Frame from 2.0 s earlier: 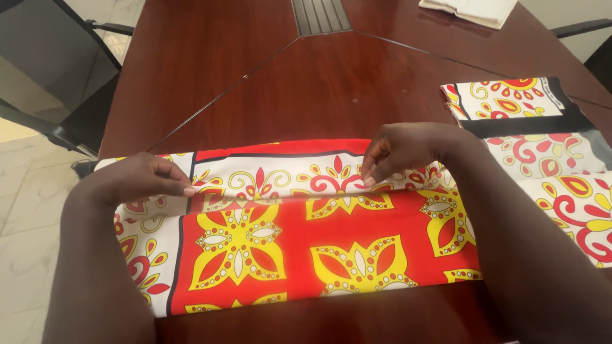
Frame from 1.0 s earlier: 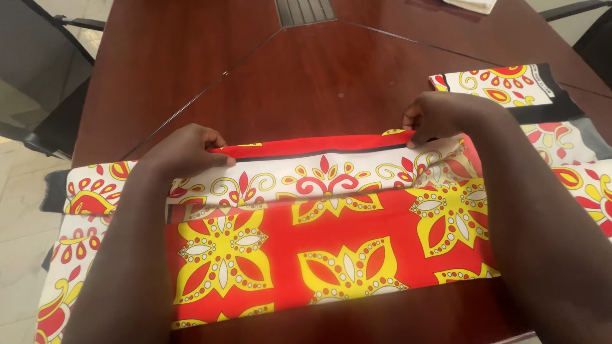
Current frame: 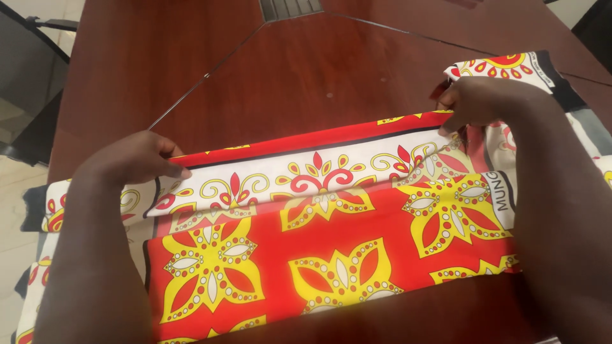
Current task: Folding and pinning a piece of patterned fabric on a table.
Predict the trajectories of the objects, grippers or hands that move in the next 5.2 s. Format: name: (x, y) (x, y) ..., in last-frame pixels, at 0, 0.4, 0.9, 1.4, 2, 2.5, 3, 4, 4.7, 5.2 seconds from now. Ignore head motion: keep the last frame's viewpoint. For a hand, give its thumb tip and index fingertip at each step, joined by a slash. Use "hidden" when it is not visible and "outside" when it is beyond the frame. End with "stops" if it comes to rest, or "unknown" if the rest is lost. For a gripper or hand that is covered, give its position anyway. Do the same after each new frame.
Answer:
red, yellow and white patterned fabric: (325, 210) (326, 212) (327, 209) (322, 222) (307, 233) (321, 231) (318, 234) stops
left hand: (188, 176)/(186, 169) (188, 176)/(180, 172) (186, 180)/(176, 172) (185, 190)/(170, 168) (198, 228)/(193, 224) (200, 222)/(193, 222) (191, 221)/(186, 220) (206, 244)/(201, 240) (217, 240)/(197, 240) (220, 243)/(210, 233)
right hand: (447, 134)/(443, 123) (445, 137)/(445, 124) (442, 141)/(450, 117) (332, 163)/(332, 149) (261, 212)/(257, 207) (262, 208)/(261, 206) (265, 212)/(261, 210) (264, 226)/(267, 227) (258, 234)/(257, 233) (256, 233)/(256, 231)

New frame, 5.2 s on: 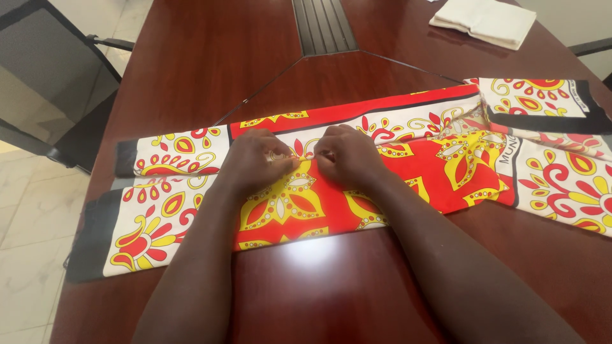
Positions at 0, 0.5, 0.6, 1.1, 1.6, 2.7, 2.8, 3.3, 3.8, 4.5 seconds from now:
red, yellow and white patterned fabric: (375, 158) (376, 158) (376, 157) (375, 159) (375, 158) (375, 161) (376, 161) (370, 163) (361, 165) (356, 163)
left hand: (295, 162)/(285, 156) (282, 157)/(279, 154) (282, 150)/(276, 149) (285, 161)/(283, 160) (284, 161)/(281, 157) (290, 165)/(278, 164) (278, 166)/(273, 161) (189, 181)/(185, 176) (175, 178)/(177, 172) (132, 180)/(122, 166)
right hand: (322, 157)/(322, 156) (324, 156)/(325, 153) (324, 153)/(326, 151) (323, 161)/(321, 160) (320, 159)/(321, 158) (323, 158)/(325, 160) (322, 158)/(324, 159) (308, 154)/(309, 151) (186, 177)/(181, 172) (176, 175)/(178, 174)

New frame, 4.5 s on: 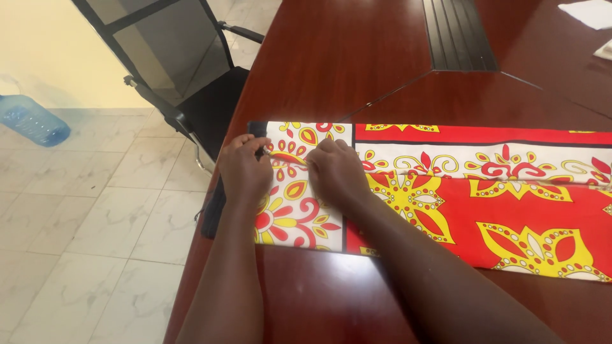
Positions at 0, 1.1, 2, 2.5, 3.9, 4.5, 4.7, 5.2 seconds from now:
left hand: (267, 157)/(261, 143) (264, 161)/(264, 163) (251, 128)/(240, 138) (262, 121)/(254, 127) (261, 126)/(238, 136) (263, 135)/(261, 137) (259, 136)/(255, 139) (265, 142)/(249, 146)
right hand: (312, 163)/(312, 162) (309, 174)/(310, 170) (303, 172)/(303, 165) (306, 172)/(305, 162) (306, 174)/(305, 169) (307, 169)/(306, 158) (311, 167)/(308, 158) (304, 169)/(297, 150)

